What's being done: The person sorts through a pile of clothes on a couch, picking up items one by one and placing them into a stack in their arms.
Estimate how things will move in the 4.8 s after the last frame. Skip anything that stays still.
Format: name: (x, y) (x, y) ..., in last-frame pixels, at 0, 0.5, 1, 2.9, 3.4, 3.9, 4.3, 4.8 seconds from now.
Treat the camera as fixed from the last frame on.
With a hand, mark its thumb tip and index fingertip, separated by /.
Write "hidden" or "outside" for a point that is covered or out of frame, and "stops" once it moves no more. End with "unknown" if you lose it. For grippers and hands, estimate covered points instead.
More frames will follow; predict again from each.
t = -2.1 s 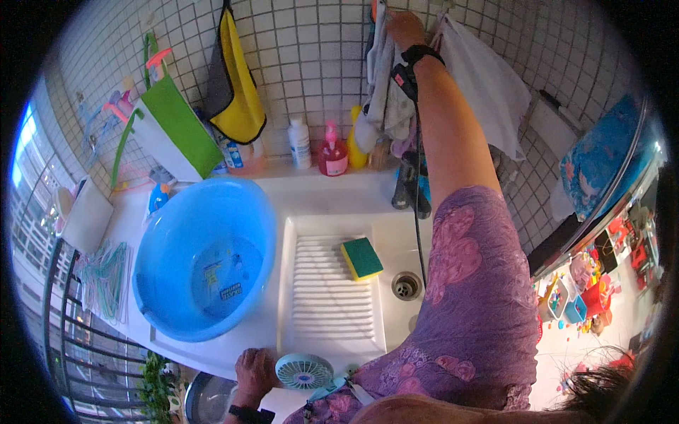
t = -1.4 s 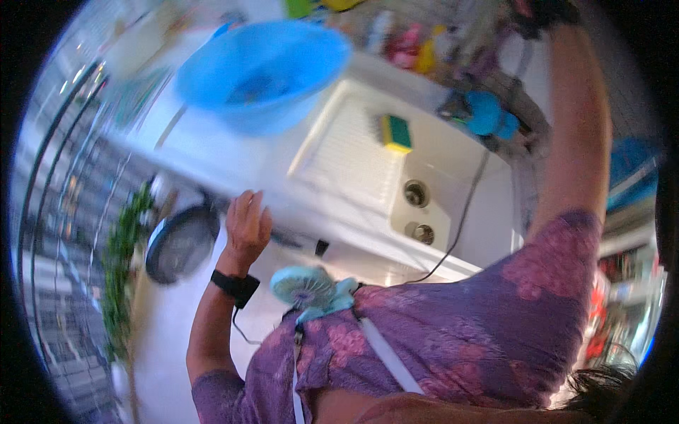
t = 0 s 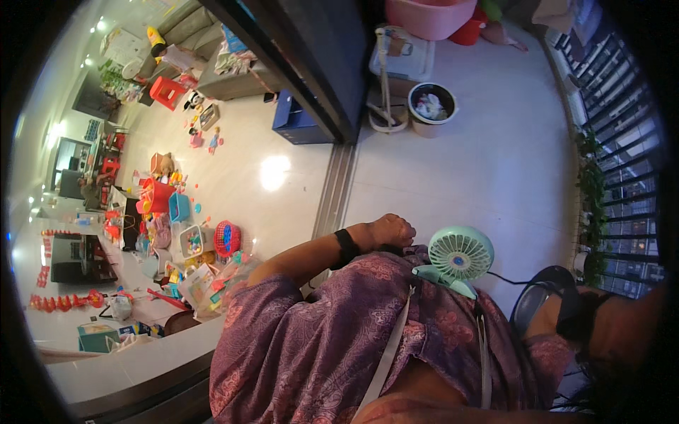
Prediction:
left hand: (409, 240)/(407, 236) (357, 197)/(361, 189) (378, 128)/(379, 124) (407, 132)/(407, 129) (369, 100)/(375, 97) (304, 99)/(310, 94) (255, 103)/(258, 99) (229, 97)/(231, 95)
right hand: (578, 222)/(578, 207) (535, 131)/(537, 122) (540, 64)/(540, 60) unknown

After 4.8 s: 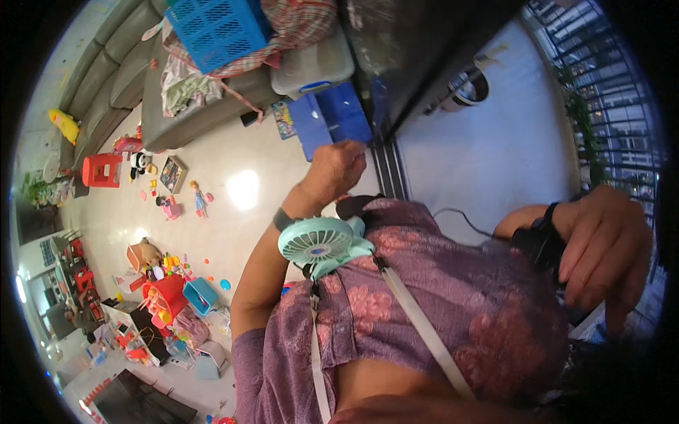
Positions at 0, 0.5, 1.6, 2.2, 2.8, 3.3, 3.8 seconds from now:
small pinkish-white garment: hidden (174, 66) (174, 66) (174, 66) (183, 56) (153, 90) (142, 86)
left hand: (358, 154)/(361, 150) (229, 159)/(232, 154) (151, 111)/(155, 110) (155, 88)/(161, 75) (182, 60)/(185, 56) (162, 84)/(166, 79) (164, 78)/(166, 61)
right hand: (623, 316)/(603, 312) (150, 83)/(122, 73) (135, 50)/(139, 48) (162, 92)/(165, 90) (178, 98)/(185, 97) (178, 77)/(187, 81) (165, 91)/(167, 84)

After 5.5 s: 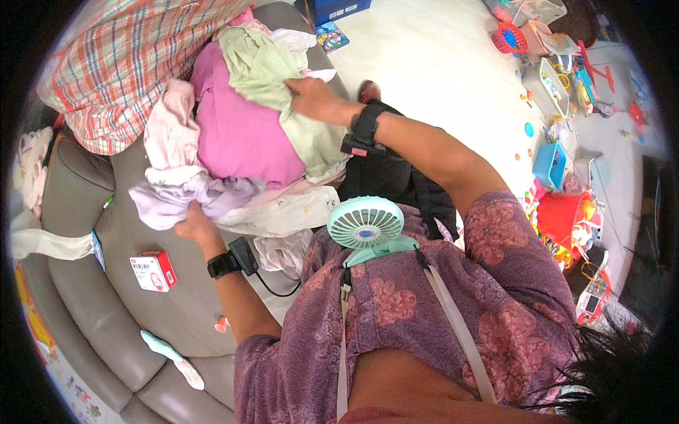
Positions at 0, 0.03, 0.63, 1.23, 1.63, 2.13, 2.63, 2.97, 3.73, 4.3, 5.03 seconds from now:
light green garment: (278, 90) (285, 88) (250, 177) (172, 209) (179, 172) (163, 204) stops
lavender ribbed garment: (186, 199) (194, 203) (171, 229) stops
magenta sweatshirt: (242, 127) (242, 127) (242, 127) (242, 127) (242, 127) (227, 133) (213, 165) (198, 198) (201, 200) (242, 152) (230, 152)
periwinkle ribbed garment: hidden hidden hidden hidden hidden (244, 113) (244, 113) (244, 113) (249, 125) (226, 112) (188, 115)
left hand: (194, 195)/(189, 200) (194, 201)/(192, 207) (306, 159)/(280, 124) (166, 210)/(145, 215) (210, 171)/(176, 165) (220, 161)/(183, 158) (202, 197)/(205, 180) (142, 216)/(147, 219) (170, 217)/(183, 220) (268, 146)/(259, 140) (267, 158)/(266, 159)
right hand: (296, 98)/(294, 76) (302, 92)/(298, 75) (286, 169)/(255, 177) (294, 120)/(284, 115) (262, 123)/(265, 80) (254, 155)/(239, 150) (289, 182)/(269, 182) (284, 114)/(287, 100) (279, 113)/(275, 107) (294, 161)/(302, 158) (250, 155)/(236, 112)

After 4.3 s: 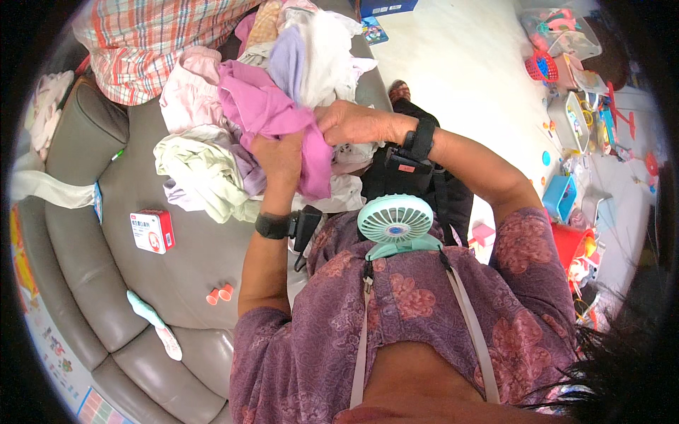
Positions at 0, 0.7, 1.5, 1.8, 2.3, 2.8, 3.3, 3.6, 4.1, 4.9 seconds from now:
white panda-print garment: (334, 194) (334, 194) (334, 194) (334, 194) (334, 194) (334, 194) (334, 194) (334, 194) (196, 205) (299, 187)
light green garment: (204, 175) (204, 175) (171, 219) (198, 249) (232, 228) stops
lavender ribbed garment: (246, 170) (246, 170) (246, 170) (246, 170) (219, 178) (205, 191) (322, 123) (335, 102) (284, 110) (216, 117)
magenta sweatshirt: (276, 119) (266, 115) (293, 92) (291, 97) (292, 96) (308, 106) stops
periwinkle ribbed garment: (286, 64) (253, 53) hidden hidden hidden hidden hidden hidden hidden hidden
left hand: (304, 118)/(295, 111) (301, 130)/(299, 131) (158, 241)/(155, 228) (184, 257)/(180, 252) (212, 169)/(218, 175) (190, 213)/(176, 213) (313, 181)/(310, 165) (228, 154)/(195, 158) (158, 231)/(153, 219) (307, 201)/(304, 180)
right hand: (326, 139)/(334, 138) (285, 123)/(277, 78) (321, 75)/(325, 61) (323, 72)/(329, 61) (335, 67)/(344, 38) (337, 59)/(340, 28) (348, 74)/(323, 65) (386, 6)/(348, 6) (290, 54)/(259, 15) (276, 163)/(268, 152)

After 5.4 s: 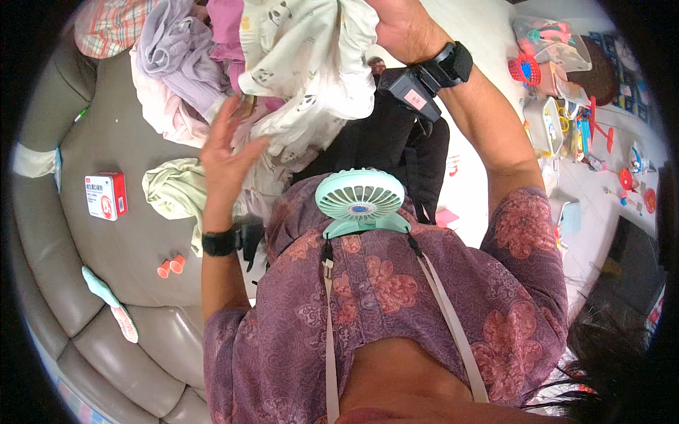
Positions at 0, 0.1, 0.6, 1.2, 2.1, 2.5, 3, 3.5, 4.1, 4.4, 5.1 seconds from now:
white panda-print garment: (306, 74) (310, 71) (345, 120) (169, 228) (231, 196) stops
lavender ribbed garment: (182, 53) (182, 53) (182, 53) (182, 53) (170, 60) (147, 98) (161, 74) (166, 132) (183, 136) (187, 146) (187, 146)
pale pink pants: (161, 104) (161, 104) (161, 104) (161, 104) (161, 104) (161, 104) (161, 104) (95, 145) (86, 128) (107, 85) (125, 88)
yellow checked garment with white lining: hidden hidden hidden hidden hidden hidden hidden (126, 99) (138, 83) (167, 55) (145, 76)
left hand: (261, 135)/(236, 101) (306, 152)/(286, 112) (312, 188)/(298, 146) (126, 223)/(106, 212) (158, 85)/(136, 95) (117, 153)/(115, 149) (175, 78)/(141, 92) (125, 165)/(131, 151) (120, 153)/(128, 139) (133, 120)/(128, 121) (141, 113)/(134, 100)
right hand: outside outside (342, 78)/(330, 69) (292, 75)/(280, 67) (328, 122)/(315, 120) (330, 117)/(320, 117) (333, 117)/(322, 117) (330, 117)/(321, 117) (330, 116)/(325, 121) (326, 117)/(319, 123) (334, 119)/(326, 121)

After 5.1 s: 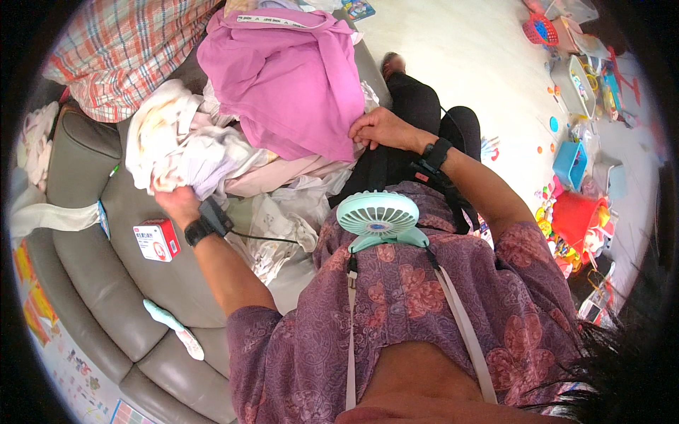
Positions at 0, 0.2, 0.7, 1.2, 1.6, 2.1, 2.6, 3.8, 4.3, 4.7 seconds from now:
pale pink pants: (146, 155) (152, 157) (173, 163) stops
yellow checked garment with white lining: (164, 132) (169, 147) (248, 116) (288, 105) (305, 109) (298, 118) (320, 130) (340, 123) (366, 128) (304, 131)
left hand: (172, 166)/(162, 156) (147, 188)/(144, 174) (244, 154)/(208, 136) (249, 153)/(239, 137) (250, 184)/(244, 174) (361, 146)/(351, 120) (357, 179)/(367, 165) (345, 159)/(340, 121) (358, 194)/(356, 172) (215, 114)/(216, 104)
right hand: (358, 134)/(351, 137) (356, 135)/(349, 138) (348, 125)/(332, 114) (439, 39)/(416, 27) (406, 103)/(399, 103) (366, 134)/(339, 125) (347, 130)/(339, 124) (344, 129)/(339, 124) (342, 116)/(342, 113) (355, 129)/(358, 129)

